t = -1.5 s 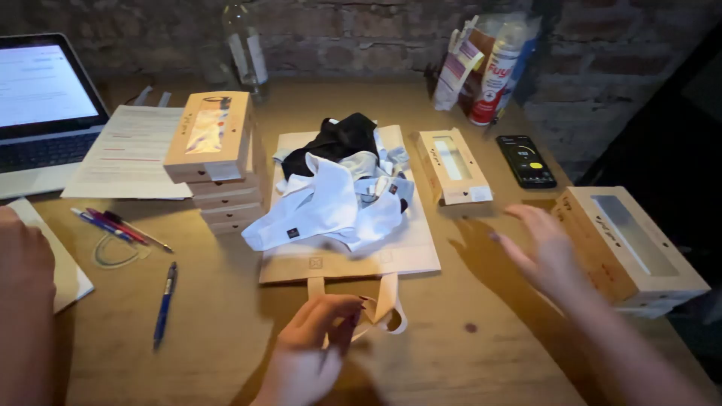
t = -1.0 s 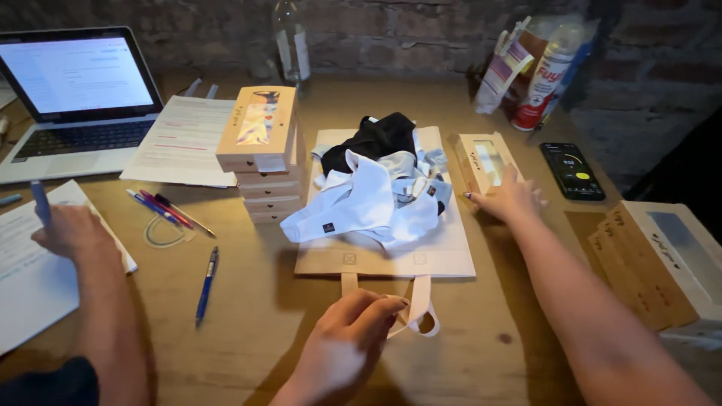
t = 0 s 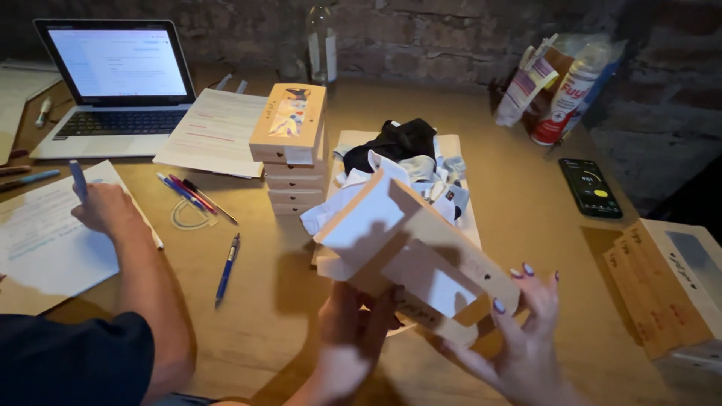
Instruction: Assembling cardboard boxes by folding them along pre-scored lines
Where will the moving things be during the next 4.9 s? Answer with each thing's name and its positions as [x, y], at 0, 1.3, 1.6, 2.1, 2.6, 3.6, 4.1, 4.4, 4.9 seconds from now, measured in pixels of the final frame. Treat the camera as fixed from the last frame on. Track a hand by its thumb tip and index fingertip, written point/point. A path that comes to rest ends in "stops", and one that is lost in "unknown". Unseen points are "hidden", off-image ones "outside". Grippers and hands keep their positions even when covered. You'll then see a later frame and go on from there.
kraft cardboard window box: [423, 262] [511, 355] [507, 351] [506, 351] [501, 343] [493, 322] [476, 335] [478, 335] [470, 335]
left hand: [392, 299]/[374, 290] [439, 360]/[439, 350] [443, 342]/[449, 333] [426, 383]/[441, 315] [448, 370]/[438, 313] [451, 372]/[449, 327] [443, 352]/[428, 298] [445, 351]/[438, 297] [440, 346]/[448, 312]
right hand: [442, 345]/[493, 302] [565, 375]/[526, 340] [624, 341]/[567, 302] [583, 317]/[546, 302] [549, 383]/[521, 315] [562, 360]/[532, 297] [568, 326]/[528, 306] [563, 331]/[522, 317] [577, 363]/[518, 334]

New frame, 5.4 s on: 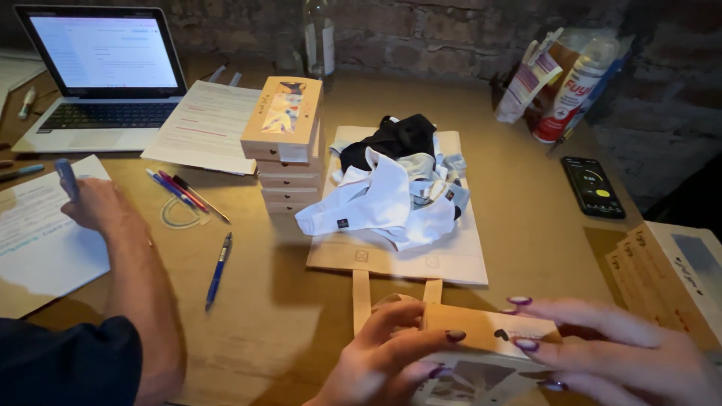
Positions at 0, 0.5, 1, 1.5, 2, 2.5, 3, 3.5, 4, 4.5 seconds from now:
kraft cardboard window box: [483, 355] [482, 350] [441, 310] [445, 308] [467, 282] [481, 322] [484, 349] [498, 355] [497, 373] [481, 343]
left hand: [430, 362]/[449, 338] [417, 358]/[429, 331] [379, 305]/[356, 267] [376, 306]/[360, 267] [390, 320]/[372, 260] [408, 324]/[411, 273] [443, 372]/[419, 290] [444, 393]/[438, 318] [432, 390]/[450, 337] [447, 387]/[434, 323]
right hand: [568, 389]/[520, 359] [565, 375]/[524, 322] [521, 368]/[508, 259] [505, 349]/[484, 266] [558, 308]/[542, 260] [502, 365]/[509, 358] [590, 313]/[548, 307] [576, 392]/[516, 309] outside/[479, 326] [525, 377]/[503, 299]

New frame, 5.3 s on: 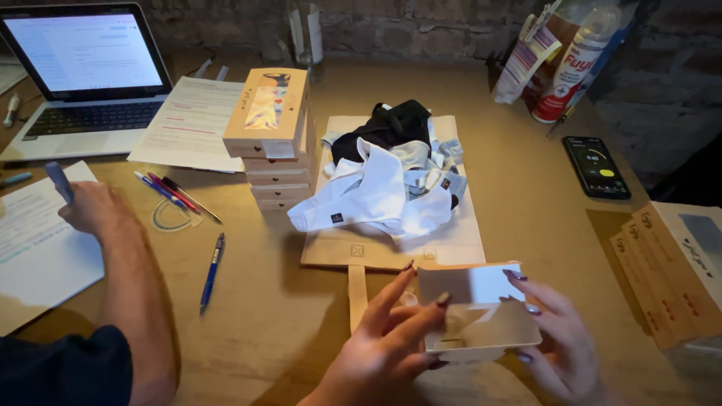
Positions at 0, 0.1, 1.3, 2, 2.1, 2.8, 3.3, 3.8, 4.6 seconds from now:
kraft cardboard window box: [476, 316] [474, 316] [477, 332] [474, 333] [473, 334] [472, 334] [505, 359] [455, 306] [520, 156]
left hand: [436, 354]/[438, 310] [433, 361]/[443, 319] [431, 339]/[445, 312] [434, 368]/[442, 331] [437, 360]/[435, 317] [433, 372]/[455, 351] [469, 359]/[469, 357] [468, 394]/[449, 346] [464, 372]/[478, 361]
right hand: [524, 351]/[521, 307] [521, 350]/[515, 314] [554, 350]/[536, 335] [526, 359]/[529, 347] [524, 363]/[529, 347] [525, 360]/[531, 349] [520, 391]/[547, 336] [513, 385]/[520, 383] [540, 190]/[528, 169]

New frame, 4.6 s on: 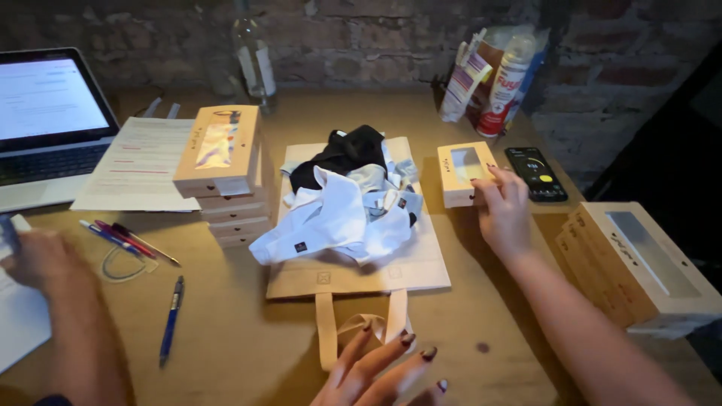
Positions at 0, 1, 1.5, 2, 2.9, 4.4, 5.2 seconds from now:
kraft cardboard window box: [466, 173] [452, 179] stops
kraft cardboard window box: [645, 257] [645, 257] [596, 251] [539, 245] [395, 311] [445, 159] [434, 157]
left hand: [433, 389]/[444, 376] [429, 394]/[422, 393] [380, 386]/[385, 381] [380, 345]/[369, 351] [331, 315]/[331, 286] [344, 327]/[352, 315] [352, 328]/[361, 323]
right hand: [490, 201]/[476, 183] [595, 271]/[636, 219] unknown

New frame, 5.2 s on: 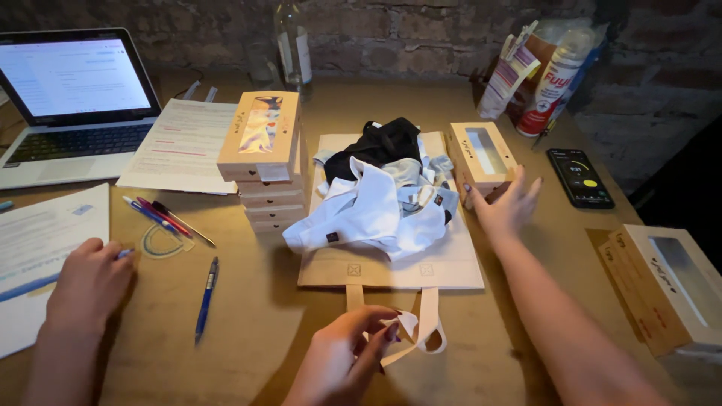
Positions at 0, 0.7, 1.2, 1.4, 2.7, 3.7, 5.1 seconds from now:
kraft cardboard window box: [484, 156] [488, 189] stops
kraft cardboard window box: [673, 280] [673, 280] [700, 291] [702, 290] [499, 142] [492, 152] [492, 152]
kraft cardboard window box: [626, 293] [626, 293] [626, 293] [626, 293] [626, 293] [675, 294] [517, 137]
left hand: [392, 328]/[399, 323] [392, 330]/[391, 301] [395, 331]/[400, 312] [401, 333]/[403, 320] [392, 331]/[398, 321] [386, 326]/[395, 322] [382, 336]/[391, 326]
right hand: [473, 189]/[521, 167] [688, 288]/outside [654, 328]/[670, 336] [673, 344]/[678, 308] [476, 173]/[516, 153] [663, 348]/outside [562, 253]/[548, 241]

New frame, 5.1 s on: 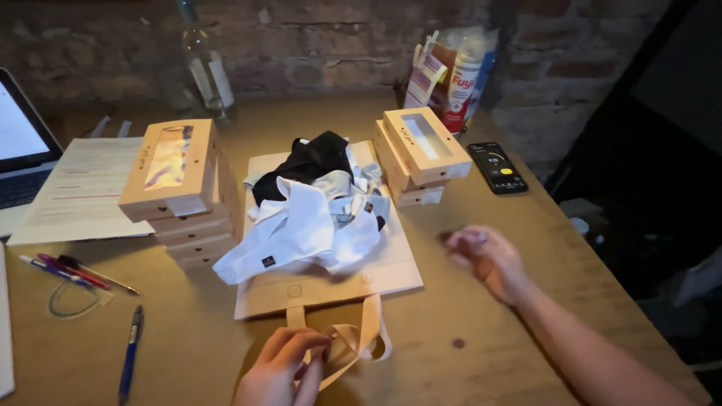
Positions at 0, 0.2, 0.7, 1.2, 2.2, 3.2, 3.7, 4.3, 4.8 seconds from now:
kraft cardboard window box: [425, 142] [425, 142] [425, 142] [428, 142] [388, 309] [394, 309] [419, 313] [404, 324] [403, 317]
left hand: [319, 359]/[327, 347] [322, 359]/[329, 350] [332, 352]/[334, 346] [349, 373]/[351, 373] [310, 325]/[303, 289] [317, 338]/[311, 289] [336, 328]/[342, 318] [335, 343]/[320, 298] [328, 340]/[295, 303]
right hand: [483, 243]/[471, 233] [582, 213]/[580, 214] [499, 192]/[530, 165] [451, 185]/[446, 162] [468, 276]/[464, 248] [454, 285]/[444, 262] [464, 273]/[448, 276] [470, 295]/[451, 294] [467, 280]/[459, 260]

